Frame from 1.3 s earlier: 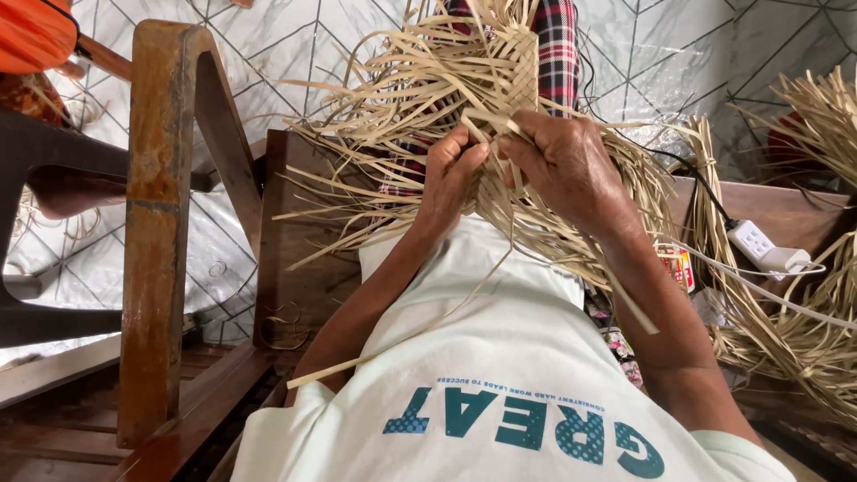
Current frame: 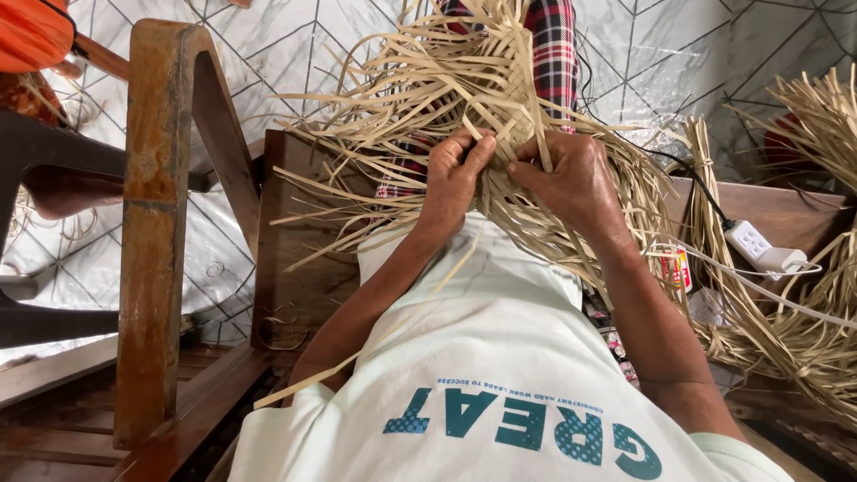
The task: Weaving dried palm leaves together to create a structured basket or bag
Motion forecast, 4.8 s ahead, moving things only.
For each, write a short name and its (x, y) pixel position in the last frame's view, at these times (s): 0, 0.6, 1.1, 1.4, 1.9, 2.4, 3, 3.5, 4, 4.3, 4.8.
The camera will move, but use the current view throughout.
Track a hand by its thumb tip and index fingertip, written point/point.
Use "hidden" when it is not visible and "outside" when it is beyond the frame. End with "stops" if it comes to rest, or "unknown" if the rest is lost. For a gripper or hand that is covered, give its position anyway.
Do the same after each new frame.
partly woven palm leaf basket: (498, 114) (498, 113) (493, 118) (494, 115) (493, 115) (496, 113) (494, 116) (486, 116) (478, 105) (475, 100) (476, 96)
left hand: (496, 140)/(500, 147) (494, 143)/(499, 153) (497, 149)/(494, 136) (492, 148)/(487, 145) (487, 140)/(489, 138) (497, 134)/(494, 151) (495, 144)/(488, 142) (491, 141)/(487, 134) (489, 137)/(484, 137) (484, 127)/(485, 152) (471, 116)/(481, 136)
right hand: (515, 168)/(520, 173) (503, 134)/(501, 129) (492, 148)/(468, 97) (489, 109)/(500, 111) (505, 132)/(517, 137) (534, 148)/(542, 134) (501, 128)/(506, 121) (471, 153)/(465, 129) (488, 115)/(499, 107) (483, 110)/(496, 101) (488, 120)/(499, 114)

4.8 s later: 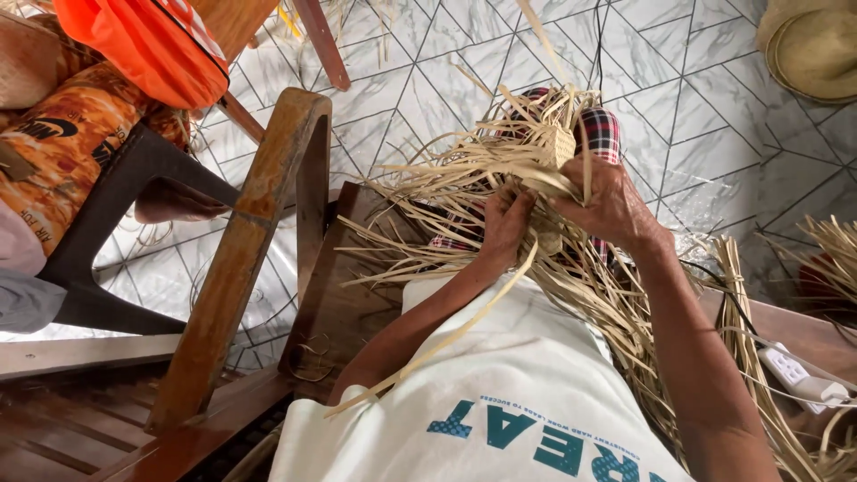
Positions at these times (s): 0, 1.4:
right hand: (549, 194)/(559, 191) (603, 198)/(600, 174)

